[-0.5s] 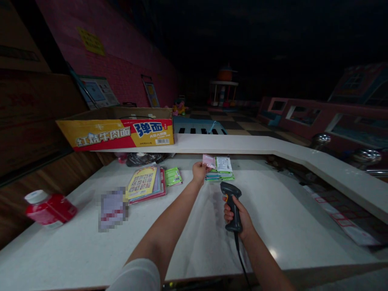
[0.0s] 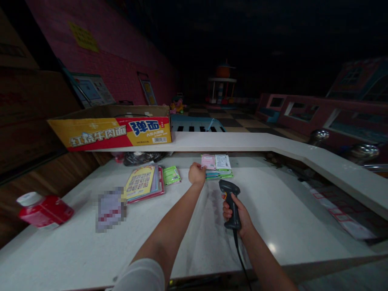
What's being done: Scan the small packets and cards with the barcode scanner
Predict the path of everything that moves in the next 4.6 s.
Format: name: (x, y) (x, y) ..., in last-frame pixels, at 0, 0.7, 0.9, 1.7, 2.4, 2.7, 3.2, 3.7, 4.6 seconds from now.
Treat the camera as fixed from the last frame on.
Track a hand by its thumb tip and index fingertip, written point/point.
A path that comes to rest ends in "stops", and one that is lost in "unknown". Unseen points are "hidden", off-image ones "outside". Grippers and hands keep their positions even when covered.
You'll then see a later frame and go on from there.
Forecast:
black handheld barcode scanner: (231, 200) (231, 203) (232, 203) (232, 204) (211, 223) (212, 223) (229, 206) (231, 202) (229, 202)
small green packet: (172, 174) (171, 175) (174, 175) (183, 188) (177, 186) (177, 186) (178, 187) (193, 174) (215, 161)
left hand: (204, 167)/(201, 167) (184, 180)/(176, 173) (187, 184)/(180, 176) (180, 189)/(178, 186) (173, 188)/(173, 187) (173, 188)/(173, 186) (175, 186)/(174, 186) (190, 173)/(188, 176) (209, 161)/(206, 162)
right hand: (230, 193)/(224, 197) (230, 195)/(225, 198) (231, 196)/(225, 198) (231, 197)/(226, 199) (204, 220)/(205, 220) (204, 220)/(206, 220) (227, 198)/(221, 202) (230, 195)/(223, 198) (228, 193)/(222, 197)

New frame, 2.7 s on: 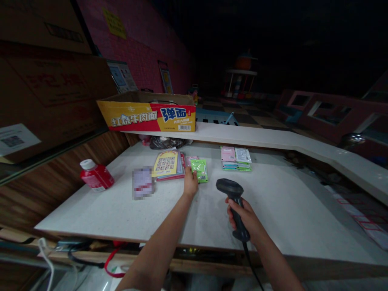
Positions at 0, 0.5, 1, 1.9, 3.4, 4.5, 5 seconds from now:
black handheld barcode scanner: (235, 205) (249, 194) (250, 190) (249, 190) (249, 191) (249, 194) (235, 202)
small green packet: (199, 170) (200, 170) (216, 160) (236, 152) (239, 153) stops
small pink packet: (192, 159) (192, 159) (192, 159) (192, 159) (193, 161) (200, 167) (201, 167)
left hand: (194, 171)/(195, 169) (197, 170)/(195, 170) (213, 159)/(209, 162) (229, 151)/(226, 152) (208, 163)/(201, 155) (198, 169)/(196, 170) (199, 169)/(196, 169)
right hand: (228, 200)/(227, 202) (248, 186)/(240, 189) (250, 184)/(242, 186) (249, 182)/(241, 185) (248, 183)/(242, 186) (247, 187)/(241, 189) (230, 194)/(227, 197)

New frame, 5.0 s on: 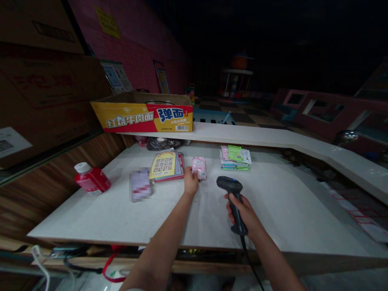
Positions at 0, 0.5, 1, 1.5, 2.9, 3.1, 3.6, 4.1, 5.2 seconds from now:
black handheld barcode scanner: (234, 201) (238, 196) (250, 190) (249, 188) (249, 189) (250, 191) (252, 193) (250, 193) (234, 216)
small pink packet: (199, 167) (199, 167) (206, 168) (231, 149) stops
yellow sticker card: (163, 165) (163, 165) (163, 165) (163, 165) (163, 165) (163, 165) (161, 164) (179, 164) (196, 167)
left hand: (197, 169)/(195, 169) (198, 169)/(195, 170) (204, 168)/(201, 170) (232, 152)/(228, 152) (210, 162)/(210, 156) (185, 164)/(184, 159) (168, 170)/(153, 167) (176, 170)/(173, 169) (193, 176)/(193, 173)
right hand: (229, 194)/(226, 197) (236, 188)/(231, 192) (250, 183)/(242, 185) (248, 181)/(241, 184) (248, 183)/(241, 185) (249, 185)/(242, 187) (250, 187)/(244, 188) (247, 186)/(243, 188) (226, 209)/(226, 214)

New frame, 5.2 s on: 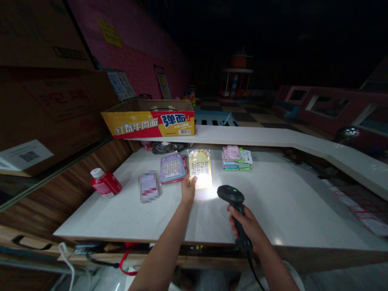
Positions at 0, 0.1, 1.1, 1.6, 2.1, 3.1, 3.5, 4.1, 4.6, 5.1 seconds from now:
black handheld barcode scanner: (236, 213) (237, 213) (259, 194) (259, 194) (259, 194) (259, 195) (251, 198) (231, 213) (233, 206) (256, 193)
yellow sticker card: (200, 168) (200, 168) (218, 190) (230, 179) stops
purple sticker card: (172, 167) (172, 167) (172, 167) (172, 167) (172, 167) (184, 162) (198, 166) (198, 167) (198, 166) (206, 168)
left hand: (197, 177)/(197, 174) (197, 176)/(197, 174) (208, 188)/(207, 184) (224, 190)/(226, 183) (192, 173)/(192, 168) (184, 172)/(181, 170) (196, 177)/(194, 174) (194, 179)/(194, 177) (196, 178)/(194, 175) (198, 178)/(194, 174)
right hand: (229, 207)/(229, 211) (229, 207)/(229, 211) (260, 187)/(252, 189) (260, 186)/(253, 190) (259, 188)/(254, 193) (258, 189)/(255, 193) (246, 192)/(243, 194) (223, 209)/(225, 214) (227, 200)/(227, 203) (257, 186)/(249, 190)

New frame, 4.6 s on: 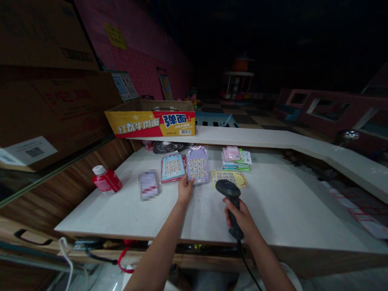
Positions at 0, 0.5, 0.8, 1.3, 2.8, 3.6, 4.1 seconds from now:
black handheld barcode scanner: (232, 205) (255, 192) (258, 191) (257, 192) (256, 193) (229, 194) (223, 199)
purple sticker card: (198, 165) (204, 167) (217, 181) (229, 179) stops
blue sticker card: (172, 166) (172, 166) (172, 166) (172, 166) (173, 165) (197, 163) (196, 162)
left hand: (195, 177)/(194, 175) (197, 177)/(193, 174) (204, 174)/(202, 171) (218, 182)/(214, 171) (172, 169)/(164, 169) (195, 175)/(194, 173) (194, 176)/(195, 174)
right hand: (226, 199)/(226, 202) (256, 186)/(248, 190) (261, 186)/(255, 194) (259, 185)/(251, 191) (257, 188)/(249, 190) (225, 189)/(224, 191) (215, 195)/(219, 201)

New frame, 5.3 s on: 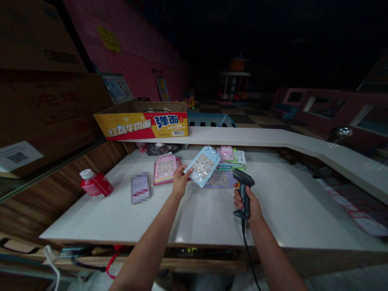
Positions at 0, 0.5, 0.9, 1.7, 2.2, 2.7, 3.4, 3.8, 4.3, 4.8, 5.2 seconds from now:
black handheld barcode scanner: (243, 191) (244, 189) (244, 190) (242, 193) (242, 194) (241, 193) (211, 205) (210, 206) (210, 204) (207, 200) (221, 196)
blue sticker card: (202, 166) (221, 181) (221, 180) (212, 183) stops
pink sticker card: (165, 167) (165, 167) (165, 167) (165, 167) (164, 168) (185, 161) (188, 165) stops
left hand: (193, 170)/(190, 169) (210, 170)/(205, 171) (215, 194)/(211, 180) (173, 173)/(169, 169) (163, 176)/(153, 176) (181, 175)/(179, 176) (183, 178)/(182, 179) (181, 180)/(180, 181) (181, 179)/(181, 179) stops
right hand: (245, 186)/(236, 188) (247, 185)/(238, 187) (246, 185)/(236, 187) (242, 188)/(234, 189) (242, 189)/(234, 189) (241, 188)/(234, 189) (203, 201)/(206, 202) (202, 202)/(206, 207) (202, 200)/(208, 206) (199, 195)/(204, 201) (216, 193)/(215, 195)

